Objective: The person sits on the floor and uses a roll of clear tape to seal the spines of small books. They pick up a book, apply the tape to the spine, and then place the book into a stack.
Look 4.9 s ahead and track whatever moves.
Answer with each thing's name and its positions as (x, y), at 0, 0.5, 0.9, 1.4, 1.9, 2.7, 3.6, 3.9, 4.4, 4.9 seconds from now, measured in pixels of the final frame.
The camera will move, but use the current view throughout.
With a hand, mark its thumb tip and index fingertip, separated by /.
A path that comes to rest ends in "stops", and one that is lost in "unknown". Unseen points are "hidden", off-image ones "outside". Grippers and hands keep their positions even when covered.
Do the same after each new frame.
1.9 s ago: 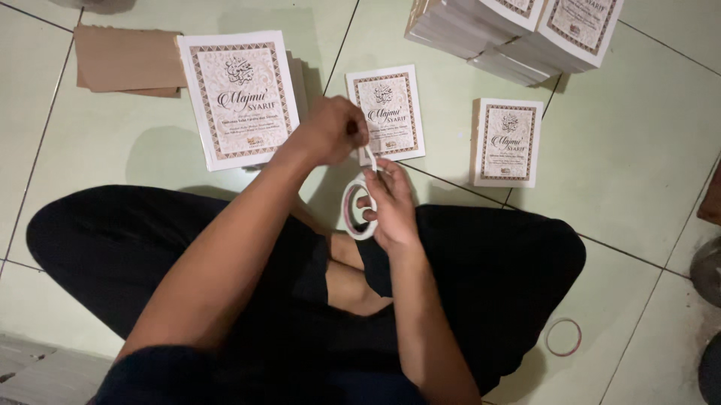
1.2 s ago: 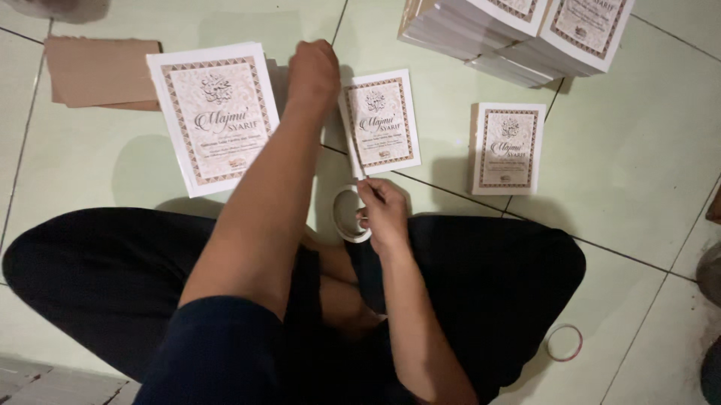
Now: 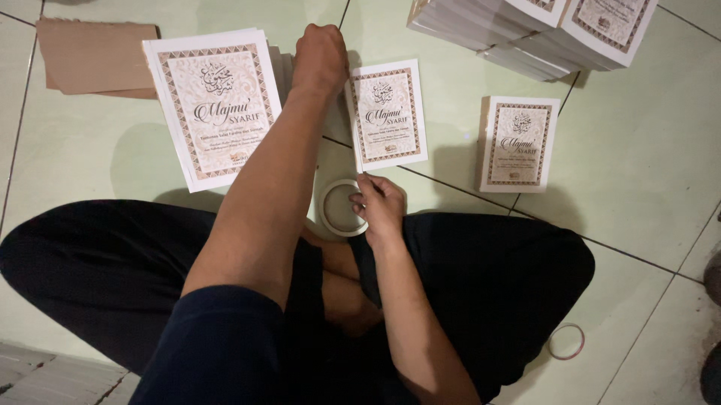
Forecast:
white tape roll: (344, 208) (343, 208) (343, 207) (344, 208) (346, 207) hidden (424, 189) (434, 189) (455, 176) (478, 171)
small Majmu Syarif book: (386, 115) (386, 115) (386, 115) (386, 115) (386, 115) (386, 115) (392, 115) (399, 121) (395, 113) (400, 151)
left hand: (335, 61)/(332, 47) (336, 65)/(329, 45) (332, 65)/(326, 40) (324, 77)/(339, 55) (358, 126)/(362, 75) (363, 151)/(358, 86) (385, 132)/(353, 129) (391, 139)/(383, 135) (388, 146)/(381, 142) (428, 178)/(441, 144)
right hand: (360, 175)/(361, 179) (360, 174)/(359, 177) (360, 176)/(360, 181) (361, 174)/(360, 182) (366, 180)/(361, 174) (339, 175)/(332, 182) (432, 154)/(430, 156) (451, 155)/(447, 161) (494, 159)/(487, 158) (526, 165)/(516, 164)

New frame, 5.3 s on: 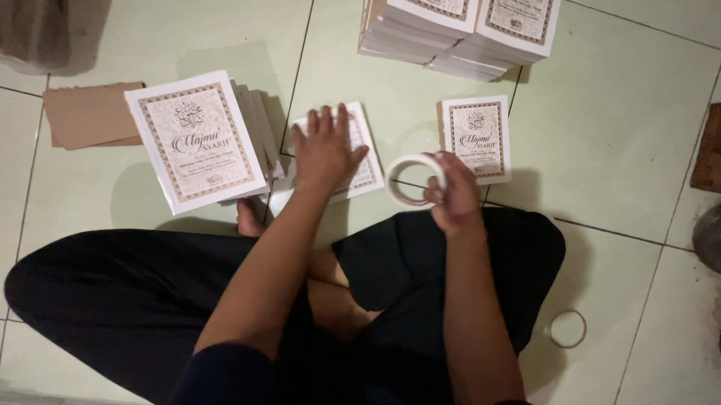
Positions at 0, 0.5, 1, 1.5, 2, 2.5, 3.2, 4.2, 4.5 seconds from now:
white tape roll: (415, 181) (379, 199) (369, 207) (368, 205) (373, 215) (371, 216) stops
left hand: (366, 151)/(342, 109) (377, 174)/(379, 169) (368, 177)/(369, 176) (360, 161)/(361, 160) (338, 107)/(340, 113) (332, 110)/(341, 111) (334, 111)/(338, 115) (342, 107)/(344, 106) (336, 111)/(344, 113)
right hand: (442, 161)/(436, 158) (379, 180)/(378, 173) (369, 183)/(370, 170) (369, 181)/(373, 165) (384, 182)/(380, 185) (381, 181)/(378, 190) (380, 180)/(378, 189) (379, 179)/(376, 194) (378, 180)/(376, 206)

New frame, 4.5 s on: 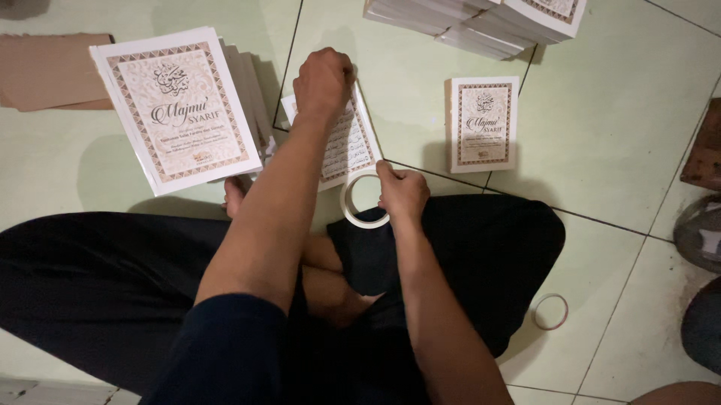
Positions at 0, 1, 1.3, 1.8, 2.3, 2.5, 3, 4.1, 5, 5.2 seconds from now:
small Majmu Syarif book: (332, 135) (332, 135) (332, 135) (332, 135) (332, 135) (328, 122) (315, 123) (489, 137) (496, 118) (488, 125)
left hand: (336, 83)/(345, 85) (385, 153)/(382, 148) (381, 148)/(378, 145) (381, 156)/(379, 150) (382, 142)/(388, 134) (355, 107)/(337, 93) (346, 124)/(331, 110) (488, 202)/(483, 120) (469, 157)/(468, 110) (461, 193)/(450, 124)
right hand: (381, 163)/(377, 191) (373, 163)/(377, 170) (377, 165)/(378, 165) (381, 165)/(384, 162) (395, 161)/(394, 160) (381, 168)/(383, 164) (372, 178)/(377, 172) (366, 165)/(369, 170) (376, 166)/(374, 169) (365, 167)/(364, 165)

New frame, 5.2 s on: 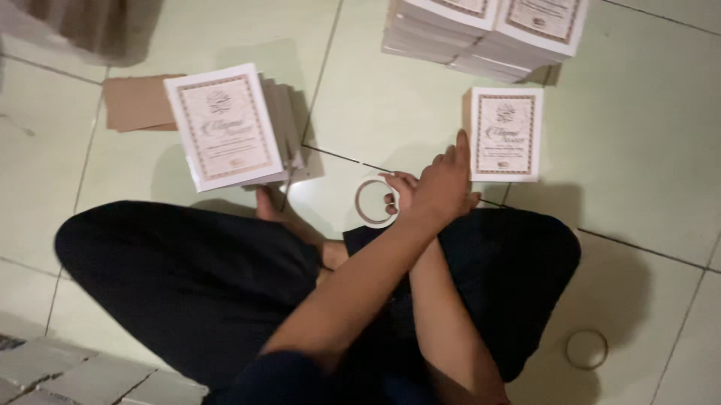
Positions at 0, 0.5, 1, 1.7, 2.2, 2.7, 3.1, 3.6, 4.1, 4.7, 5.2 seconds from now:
white tape roll: (377, 201) (368, 206) (369, 208) (410, 186) (432, 190) (396, 196) (392, 203) (396, 201) (392, 205) stops
small Majmu Syarif book: (224, 126) (224, 126) (232, 125) (367, 120) (393, 144) (345, 136) stops
left hand: (477, 199)/(461, 132) (202, 159)/(158, 150) (241, 163)/(189, 147) (384, 143)/(399, 125) (396, 195)/(413, 143) (390, 178)/(396, 168) (389, 179)/(387, 163) (376, 154)/(384, 147) (367, 113)/(370, 105) (362, 93)/(364, 92) (363, 91)/(363, 91)
right hand: (384, 175)/(385, 174) (373, 185)/(376, 177) (376, 187)/(380, 178) (442, 178)/(439, 168) (453, 174)/(452, 168) (389, 185)/(390, 170) (389, 196)/(387, 165) (393, 189)/(399, 179) (401, 178)/(399, 179) stops

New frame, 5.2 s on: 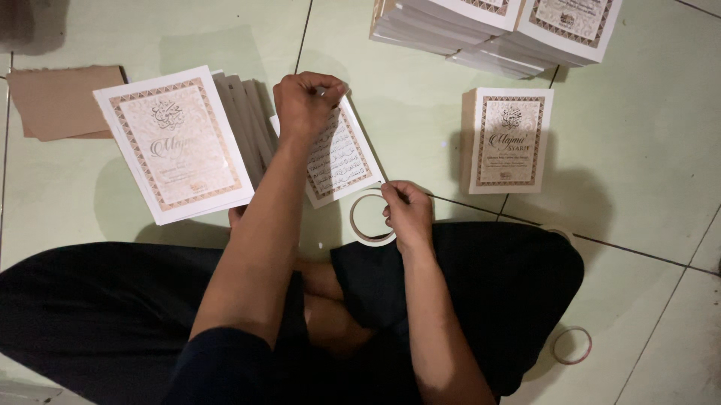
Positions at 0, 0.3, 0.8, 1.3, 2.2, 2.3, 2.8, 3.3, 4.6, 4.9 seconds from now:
white tape roll: (374, 217) (373, 217) (373, 218) (374, 219) (375, 218) (375, 219) (399, 211) (394, 207) (389, 197) (392, 203)
small Majmu Syarif book: (328, 151) (328, 151) (328, 151) (328, 151) (328, 151) (328, 151) (319, 153) (315, 145) (527, 138) (511, 133)
left hand: (344, 86)/(343, 86) (343, 88)/(342, 86) (342, 88)/(342, 88) (342, 90)/(341, 87) (378, 174)/(375, 151) (378, 174)/(375, 151) (378, 178)/(372, 150) (355, 143)/(338, 126) (512, 179)/(489, 125) (300, 188)/(273, 161)
right hand: (385, 185)/(383, 189) (386, 185)/(382, 188) (384, 179)/(382, 192) (384, 180)/(383, 191) (385, 184)/(388, 183) (383, 184)/(387, 182) (408, 180)/(410, 180) (410, 174)/(411, 175) (404, 166)/(400, 166) (404, 171)/(408, 170)

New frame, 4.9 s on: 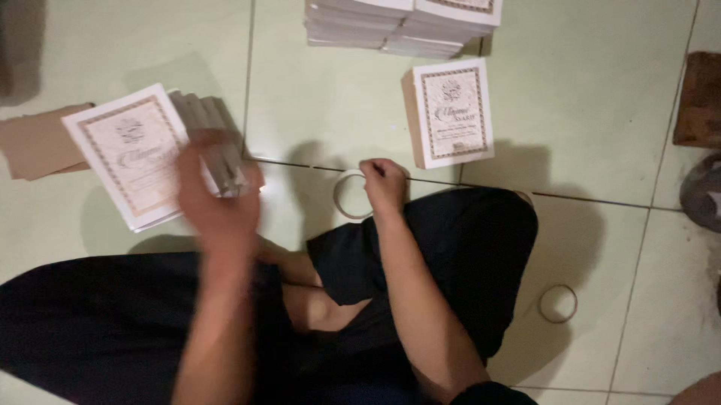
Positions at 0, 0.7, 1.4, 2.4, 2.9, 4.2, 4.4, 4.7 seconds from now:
white tape roll: (356, 195) (350, 193) (347, 191) (360, 185) (340, 182) (323, 207) (328, 205) (327, 203)
small Majmu Syarif book: (135, 156) (149, 155) (161, 151) (306, 154) (271, 148) stops
left hand: (245, 168)/(214, 142) (157, 201)/(107, 183) (183, 183)/(114, 183) (326, 174)/(326, 138) (311, 163)/(303, 135) (308, 183)/(308, 172) (308, 180)/(310, 172) (309, 164)/(312, 155)
right hand: (360, 163)/(364, 162) (352, 163)/(358, 161) (350, 162)/(356, 160) (376, 156)/(378, 157) (339, 174)/(341, 156) (315, 191)/(318, 185) (320, 185)/(324, 186) (323, 181)/(326, 180)

